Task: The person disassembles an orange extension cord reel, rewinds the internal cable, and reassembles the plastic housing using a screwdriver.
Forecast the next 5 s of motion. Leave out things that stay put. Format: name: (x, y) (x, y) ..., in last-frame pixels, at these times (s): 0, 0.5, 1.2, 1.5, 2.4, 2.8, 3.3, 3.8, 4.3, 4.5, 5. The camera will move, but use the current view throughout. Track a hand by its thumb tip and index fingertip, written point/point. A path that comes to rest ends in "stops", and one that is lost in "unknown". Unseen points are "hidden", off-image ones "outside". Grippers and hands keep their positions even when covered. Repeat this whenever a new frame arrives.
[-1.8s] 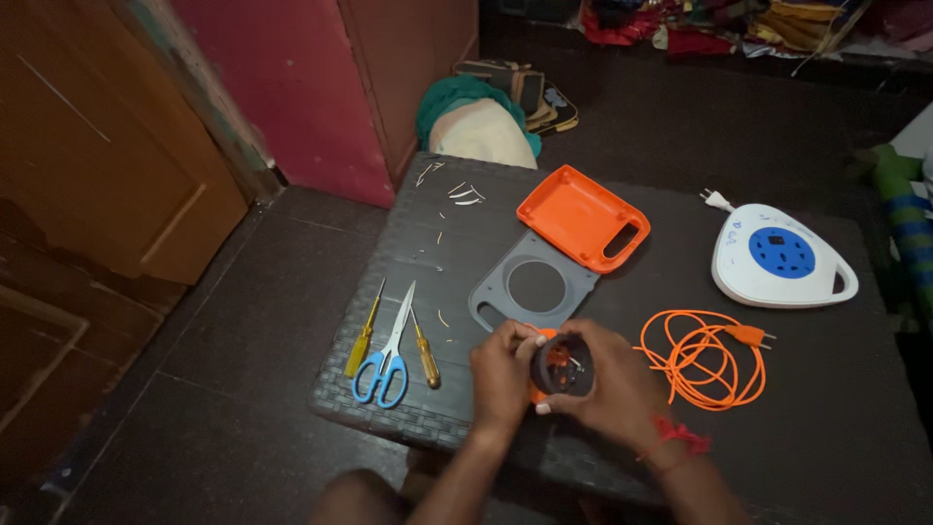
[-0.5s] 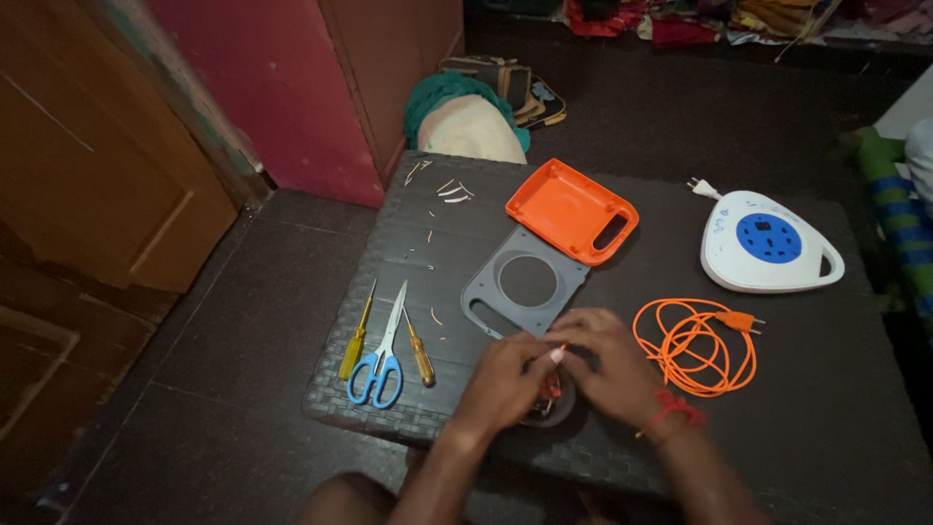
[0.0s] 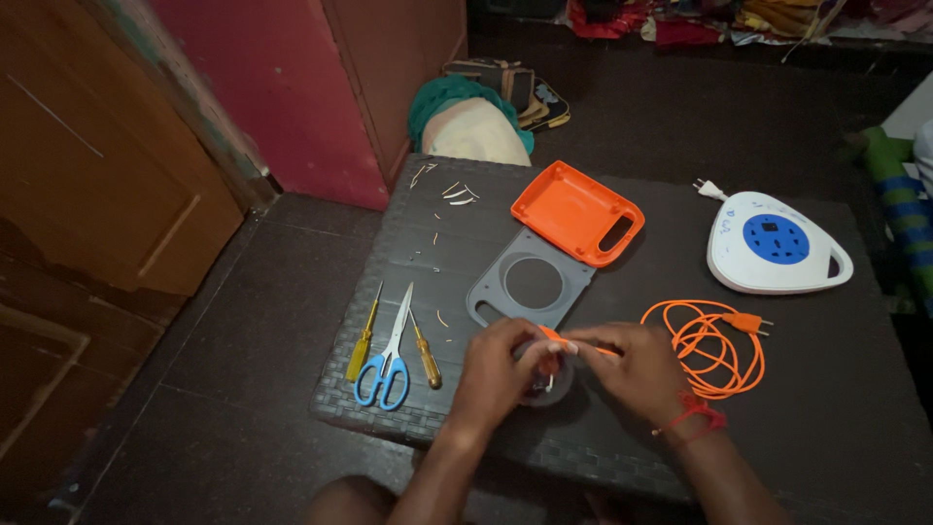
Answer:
round orange and grey cable spool: (544, 370) (551, 350) (526, 329) (524, 325) (543, 325) (542, 341) (535, 341) (523, 330) (541, 350) (536, 350) (525, 334)
orange power cord with plug: (704, 349) (700, 348) (704, 347) (696, 350) (701, 348) (699, 349) (699, 350) (689, 355) (682, 359) (683, 356) (666, 378)
left hand: (558, 344)/(547, 343) (557, 323)/(555, 322) (494, 298)/(497, 297) (491, 296)/(498, 304) (507, 307)/(525, 303) (515, 316)/(519, 325) (508, 316)/(522, 321) (492, 311)/(511, 311) (517, 326)/(536, 323) (513, 322)/(531, 323) (492, 318)/(500, 307)
right hand: (578, 348)/(569, 334) (579, 319)/(574, 303) (551, 347)/(543, 302) (532, 350)/(539, 295) (563, 328)/(563, 300) (564, 333)/(549, 309) (554, 334)/(544, 308) (548, 339)/(551, 306) (561, 340)/(544, 316) (556, 349)/(546, 319) (545, 341)/(545, 311)

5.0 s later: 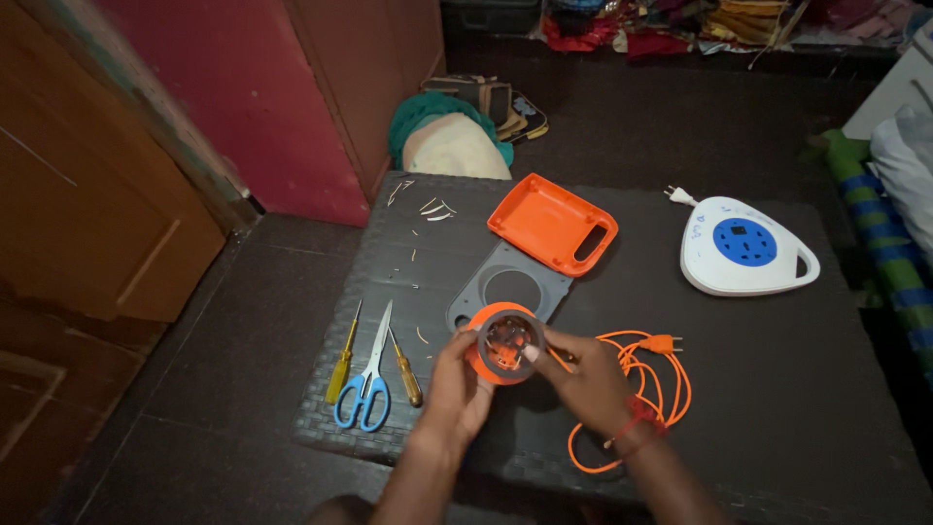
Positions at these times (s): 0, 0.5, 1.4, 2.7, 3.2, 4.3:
round orange and grey cable spool: (506, 344) (504, 352) (458, 373) (450, 358) (384, 330) (545, 385)
orange power cord with plug: (643, 382) (635, 382) (585, 351) (571, 364) (741, 328) (680, 354)
left hand: (473, 329)/(481, 318) (499, 326)/(500, 303) (444, 345)/(461, 338) (420, 330)/(442, 322) (333, 311)/(371, 299) (550, 372)/(562, 352)
right hand: (525, 351)/(525, 320) (521, 364)/(513, 322) (620, 384)/(642, 355) (570, 377)/(597, 361) (811, 330)/(797, 331) (595, 380)/(600, 377)

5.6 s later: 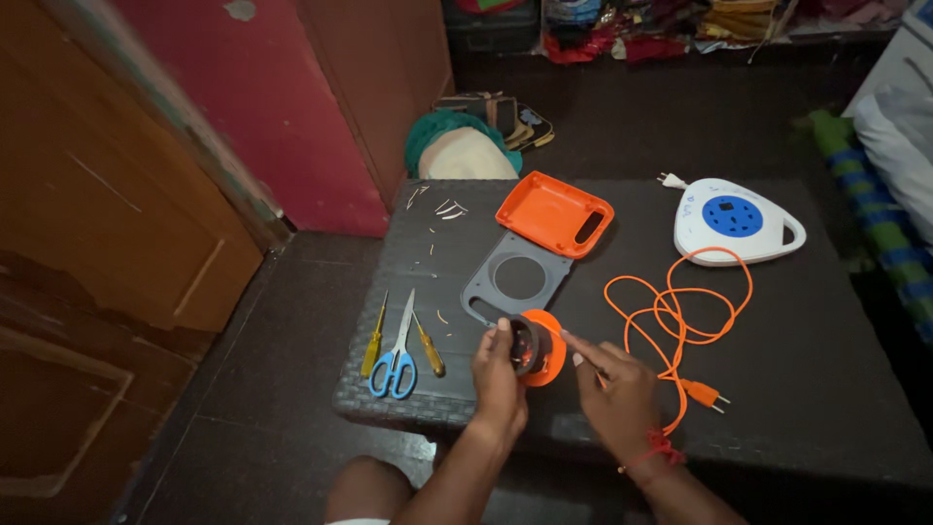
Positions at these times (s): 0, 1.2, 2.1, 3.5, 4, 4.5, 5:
round orange and grey cable spool: (534, 347) (554, 364) (521, 335) (526, 341) (531, 345) (549, 367) (539, 335)
orange power cord with plug: (678, 318) (675, 317) (662, 317) (663, 324) (664, 321) (661, 325) (666, 347)
left hand: (499, 324)/(517, 327) (555, 332)/(562, 336) (502, 304)/(515, 314) (500, 321)/(514, 321) (505, 325)/(520, 324) (537, 338)/(547, 338) (518, 318)/(526, 312)
right hand: (579, 357)/(565, 330) (595, 361)/(572, 335) (533, 356)/(539, 308) (542, 352)/(545, 322) (560, 344)/(555, 322) (559, 356)/(544, 337) (561, 350)/(557, 313)

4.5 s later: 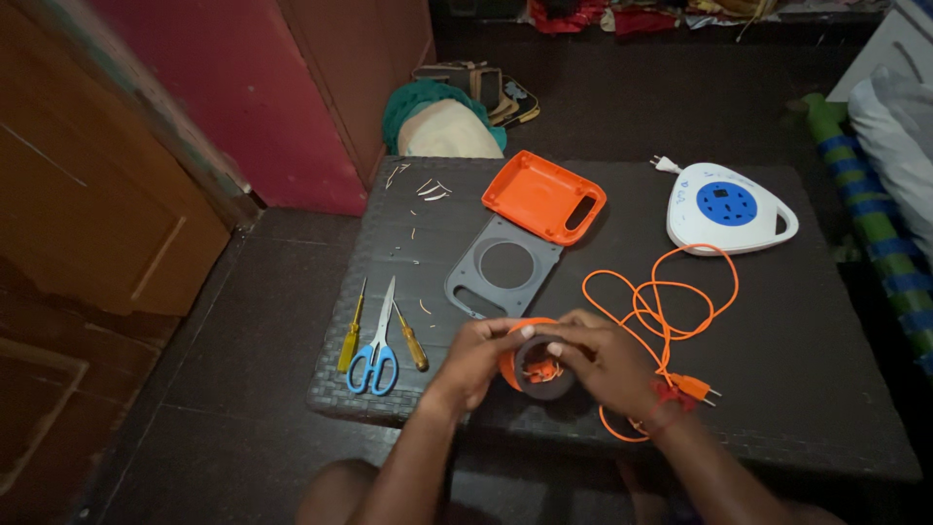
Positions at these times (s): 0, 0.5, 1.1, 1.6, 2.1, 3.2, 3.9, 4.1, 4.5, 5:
round orange and grey cable spool: (539, 360) (530, 327) (533, 328) (537, 351) (507, 331) (462, 287) (518, 318) (517, 318) (512, 317) (520, 317)
orange power cord with plug: (660, 316) (666, 341) (666, 347) (655, 346) (643, 339) (671, 319) (688, 329) (688, 326) (680, 325) (711, 328)
left hand: (527, 329)/(537, 328) (507, 308)/(515, 301) (508, 315)/(511, 307) (525, 325)/(539, 319) (491, 308)/(498, 306) (428, 274)/(441, 267) (511, 296)/(512, 290) stops
right hand: (551, 350)/(535, 329) (554, 344)/(549, 304) (558, 345)/(556, 304) (554, 345)/(536, 314) (567, 396)/(565, 318) (719, 310)/(790, 267) (594, 417)/(637, 354) (604, 422)/(617, 356) (618, 374)/(634, 378) (633, 333)/(646, 273)

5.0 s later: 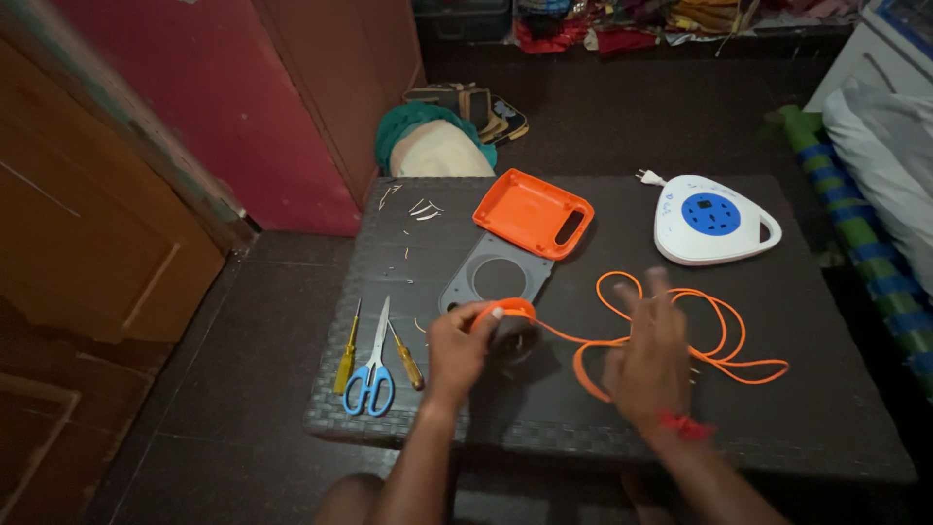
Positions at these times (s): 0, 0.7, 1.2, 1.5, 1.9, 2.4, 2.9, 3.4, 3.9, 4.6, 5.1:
round orange and grey cable spool: (509, 331) (534, 347) (533, 363) (534, 357) (525, 338) (530, 335) (535, 346) (542, 360) (531, 342) (538, 340) (545, 345)
orange power cord with plug: (692, 335) (672, 334) (672, 333) (672, 333) (658, 338) (655, 343) (656, 351) (646, 351) (642, 355) (591, 403) (585, 396)
left hand: (498, 314)/(500, 306) (518, 328)/(529, 320) (540, 359)/(543, 345) (529, 344)/(533, 333) (505, 322)/(509, 313) (502, 317)/(509, 308) (512, 320)/(523, 317) (531, 337)/(541, 332) (508, 319)/(521, 316) (515, 319)/(528, 315) (526, 327)/(534, 327)
right hand: (618, 343)/(627, 284) (561, 348)/(554, 335) (554, 363)/(553, 365) (555, 348)/(551, 327) (569, 348)/(543, 309) (548, 365)/(540, 299) (563, 351)/(547, 318) (558, 359)/(541, 330) (557, 357)/(549, 317) (555, 355)/(547, 313) (564, 348)/(551, 315)

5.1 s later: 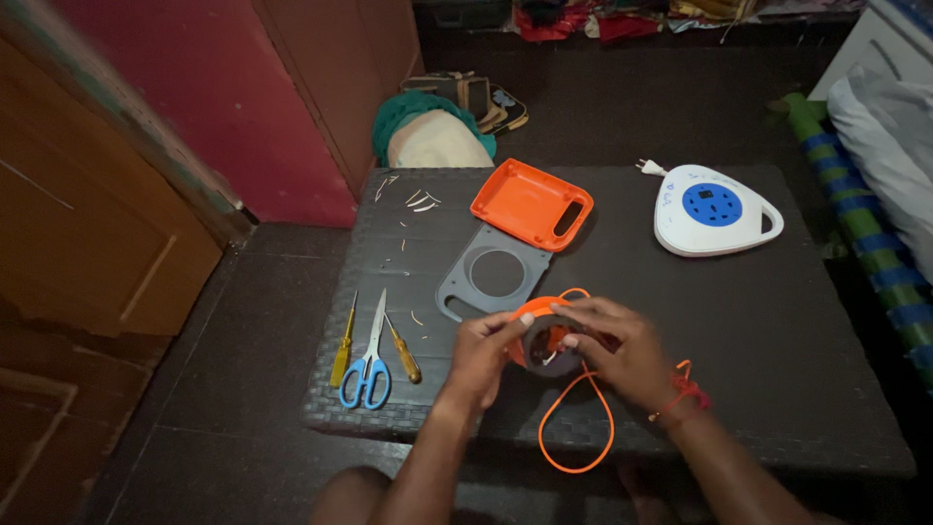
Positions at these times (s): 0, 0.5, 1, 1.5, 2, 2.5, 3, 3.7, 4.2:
round orange and grey cable spool: (548, 337) (555, 343) (512, 318) (387, 289) (441, 330) (551, 358) (538, 334) (537, 343) (519, 318)
orange power cord with plug: (589, 389) (588, 389) (599, 346) (681, 303) (697, 344) (726, 371) (721, 366) stops
left hand: (529, 319)/(537, 319) (536, 320)/(554, 318) (487, 298)/(500, 301) (351, 286)/(364, 274) (419, 316)/(431, 322) (543, 334)/(552, 332) (524, 306)/(535, 302) (528, 316)/(529, 312) (492, 295)/(501, 287)
right hand: (568, 341)/(554, 307) (569, 334)/(550, 310) (604, 357)/(616, 330) (787, 304)/(773, 289) (766, 341)/(801, 290) (571, 321)/(554, 309) (562, 318)/(552, 320) (561, 325)/(553, 306) (541, 345)/(545, 295)

